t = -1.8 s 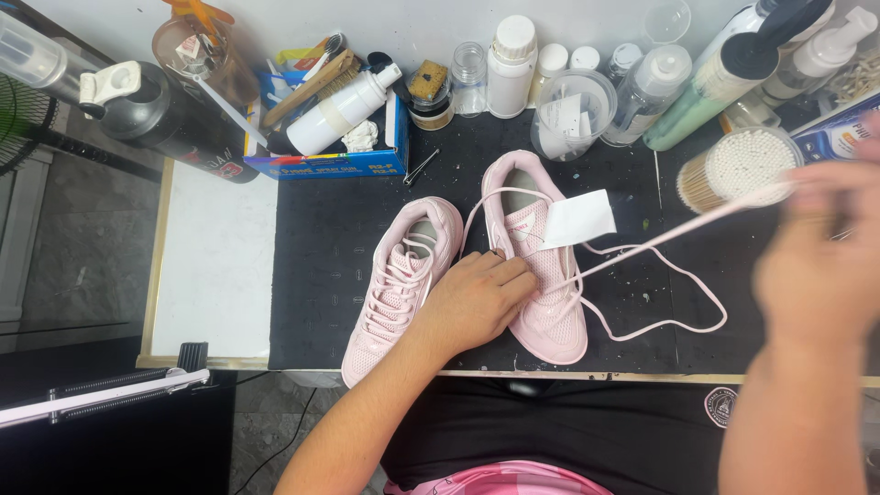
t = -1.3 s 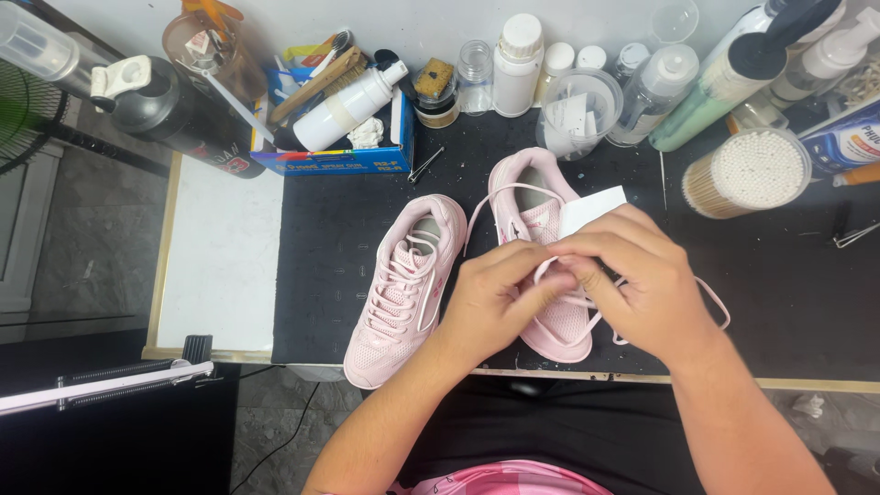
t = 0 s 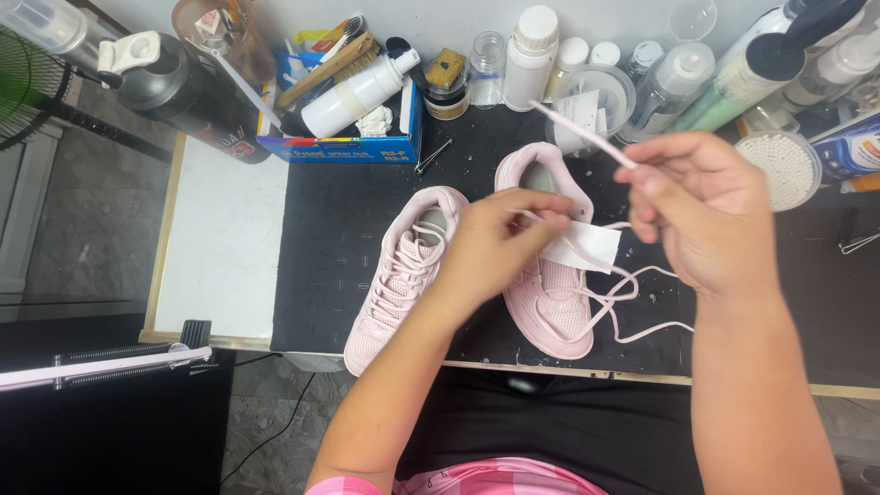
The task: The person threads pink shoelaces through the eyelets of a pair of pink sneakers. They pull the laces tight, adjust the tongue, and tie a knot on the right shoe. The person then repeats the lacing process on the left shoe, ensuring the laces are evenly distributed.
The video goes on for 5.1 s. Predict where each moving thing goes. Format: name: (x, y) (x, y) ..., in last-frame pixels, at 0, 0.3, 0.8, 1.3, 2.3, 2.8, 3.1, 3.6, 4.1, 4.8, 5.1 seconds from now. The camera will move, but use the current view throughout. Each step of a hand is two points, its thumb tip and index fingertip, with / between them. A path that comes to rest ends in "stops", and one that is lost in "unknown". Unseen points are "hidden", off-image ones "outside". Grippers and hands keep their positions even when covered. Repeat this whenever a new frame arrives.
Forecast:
pink sneaker: (545, 261) (545, 261) (545, 261) (545, 261) (545, 261) (567, 249) (570, 250) (568, 257) (530, 262) (519, 258) (492, 241)
pink shoelace: (605, 275) (621, 262) (619, 252) (617, 249) (588, 211) (561, 196) (580, 191) (562, 191) (549, 179) (546, 201) (538, 178)
left hand: (564, 224)/(570, 200) (602, 211)/(611, 179) (584, 201)/(593, 191) (588, 195)/(602, 191) (516, 111)/(535, 112) (532, 163)/(554, 182) (569, 192)/(575, 186) (553, 168)/(554, 173) (540, 150)/(547, 152) (554, 179)/(558, 186) (542, 184)/(546, 174)
right hand: (644, 172)/(640, 152) (663, 204)/(654, 186) (648, 230)/(645, 213) (646, 222)/(641, 205) (606, 230)/(577, 240) (557, 187)/(549, 189) (580, 149)/(569, 155) (578, 150)/(563, 163) (547, 200)/(535, 196) (570, 170)/(559, 160) (560, 189)/(548, 170)

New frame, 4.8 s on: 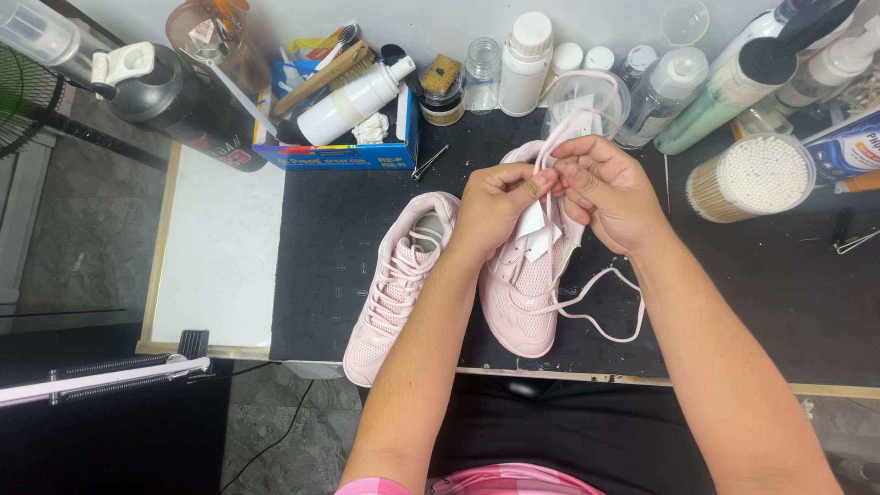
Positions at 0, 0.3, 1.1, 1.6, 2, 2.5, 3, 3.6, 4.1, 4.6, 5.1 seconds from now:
pink sneaker: (529, 257) (509, 240) (508, 244) (538, 255) (538, 257) (520, 254) (534, 255) (528, 257) (551, 252) (549, 252) (538, 252)
pink shoelace: (550, 199) (543, 176) (537, 179) (565, 176) (551, 159) (539, 166) (561, 164) (531, 165) (580, 152) (566, 158) (537, 161)
left hand: (558, 177)/(562, 184) (548, 182)/(552, 172) (548, 186)/(559, 178) (553, 194)/(555, 192) (544, 179)/(554, 187) (544, 178)/(558, 170) (555, 193)/(563, 183) (526, 168)/(540, 170) (553, 191)/(559, 177) (569, 195)/(567, 190) (531, 169)/(543, 169)
right hand: (575, 168)/(564, 158) (564, 188)/(553, 168) (533, 209)/(524, 195) (573, 162)/(565, 166) (559, 157)/(559, 152) (536, 208)/(521, 193) (572, 143)/(558, 153) (538, 205)/(526, 194) (593, 134)/(584, 140) (566, 151)/(563, 148) (543, 198)/(531, 202)

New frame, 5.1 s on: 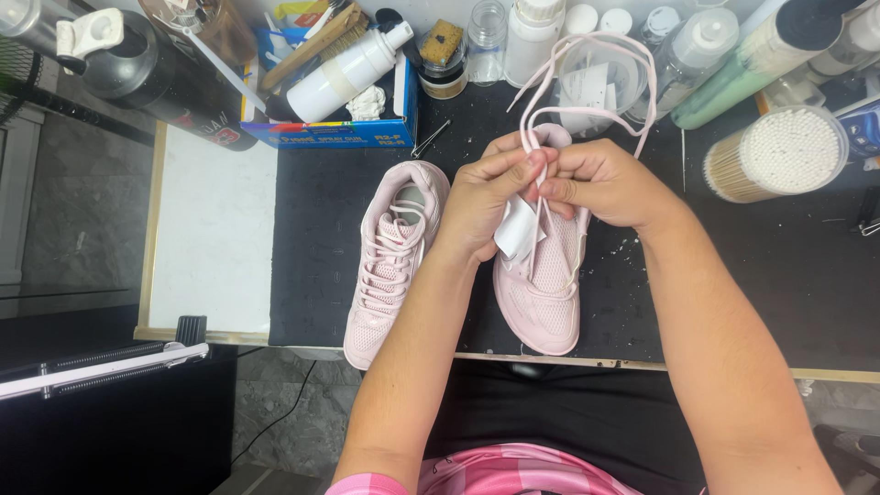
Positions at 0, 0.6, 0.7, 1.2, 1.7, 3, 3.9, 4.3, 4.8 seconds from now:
pink sneaker: (540, 247) (534, 246) (538, 243) (547, 244) (557, 233) (554, 226) (571, 232) stops
pink shoelace: (536, 148) (566, 147) (574, 144) (564, 153) (577, 159) (562, 161) (608, 193) (591, 279) (572, 265)
left hand: (530, 159)/(544, 157) (560, 181)/(552, 171) (571, 192)/(557, 190) (574, 210)/(568, 208) (590, 208)/(576, 208) (579, 188)/(572, 194) (558, 147)/(562, 144) (399, 179)/(412, 196) (203, 162)/(248, 165)
right hand: (544, 189)/(532, 193) (565, 161)/(558, 170) (575, 157)/(565, 163) (557, 169)/(549, 173) (583, 275)/(588, 247) (533, 314)/(566, 247) (718, 298)/(703, 298) outside (840, 255)/outside

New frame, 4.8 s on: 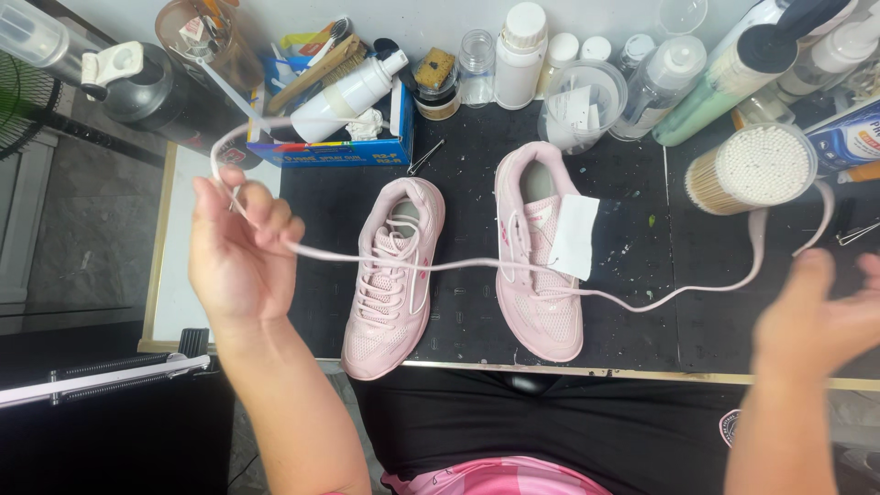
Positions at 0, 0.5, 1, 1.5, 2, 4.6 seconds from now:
pink sneaker: (539, 250) (539, 250) (539, 250) (539, 254) (527, 241) (559, 237)
pink shoelace: (550, 278) (569, 340) (572, 288) (527, 284) (517, 280) (573, 278)
left hand: (203, 183)/(244, 186) (530, 376)/(526, 386) (573, 304)/(560, 256) (495, 273)/(498, 266) (506, 283)/(507, 270) (424, 317)/(404, 276)
right hand: (811, 267)/(855, 262) (591, 294)/(573, 289) (613, 254)/(590, 250) (542, 291)/(543, 260) (568, 306)/(551, 287) unknown

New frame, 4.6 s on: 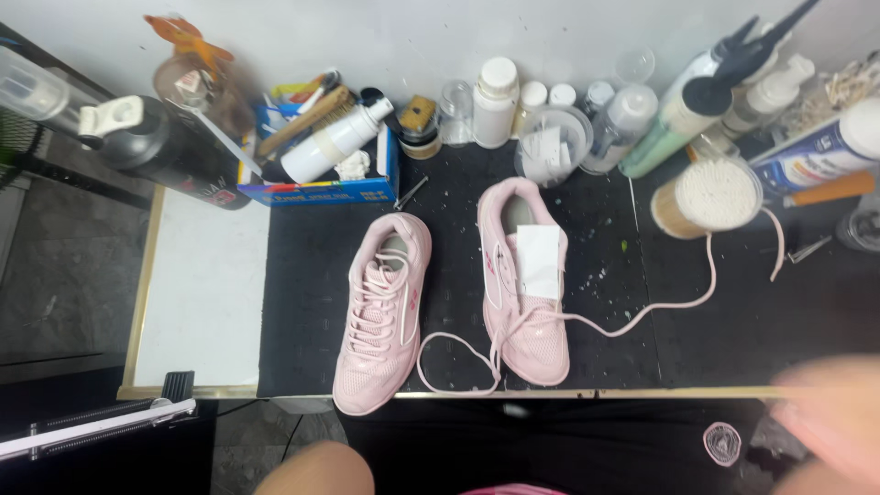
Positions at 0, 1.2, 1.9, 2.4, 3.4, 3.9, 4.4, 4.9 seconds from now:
pink sneaker: (523, 281) (536, 283) (545, 287) (529, 277) (550, 270) (542, 271) (551, 278) (543, 274)
pink shoelace: (536, 316) (526, 316) (629, 284) (552, 308) (602, 276) (579, 301) (569, 293) (567, 282)
white paper tag: (539, 261) (541, 256) (581, 264) (581, 264) (581, 264) (581, 264) (532, 178) (533, 208)
left hand: (407, 356)/(388, 319) (515, 313)/(516, 297) (509, 307)/(513, 296) (508, 305)/(518, 293) (539, 315)/(542, 297) (536, 316)/(536, 302) (538, 254)/(526, 219) (541, 237)/(519, 207)

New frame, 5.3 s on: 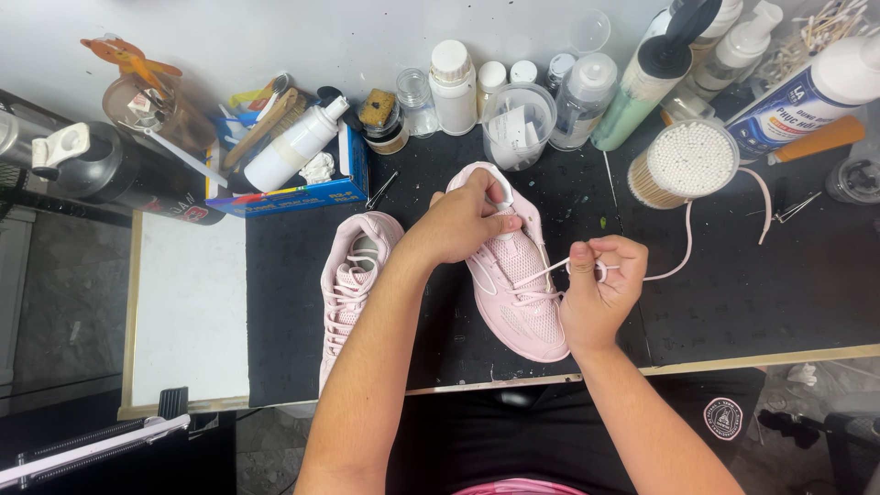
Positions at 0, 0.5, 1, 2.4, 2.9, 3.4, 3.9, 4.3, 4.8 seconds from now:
pink sneaker: (512, 264) (507, 267) (519, 248) (519, 248) (519, 248) (515, 259) (521, 262) (532, 257) (530, 258)
pink shoelace: (553, 269) (559, 272) (622, 307) (568, 304) (567, 307) (566, 309) (571, 311) (570, 312) (552, 282)
white paper tag: (502, 199) (502, 207) (521, 207) (456, 202) hidden hidden hidden (517, 189) (530, 246)
left hand: (521, 224)/(498, 202) (522, 227)/(502, 202) (546, 277)/(554, 236) (442, 201)/(451, 178) (471, 222)/(489, 214) (479, 206)/(486, 187) (513, 207)/(512, 189) (503, 224)/(500, 207) (506, 263)/(508, 236)
right hand: (576, 248)/(598, 248) (594, 243)/(612, 247) (522, 309)/(541, 242) (753, 247)/(746, 241) (716, 262)/(704, 237) (739, 267)/(734, 255) (601, 280)/(600, 270) (561, 278)/(560, 269) (557, 282)/(557, 268)

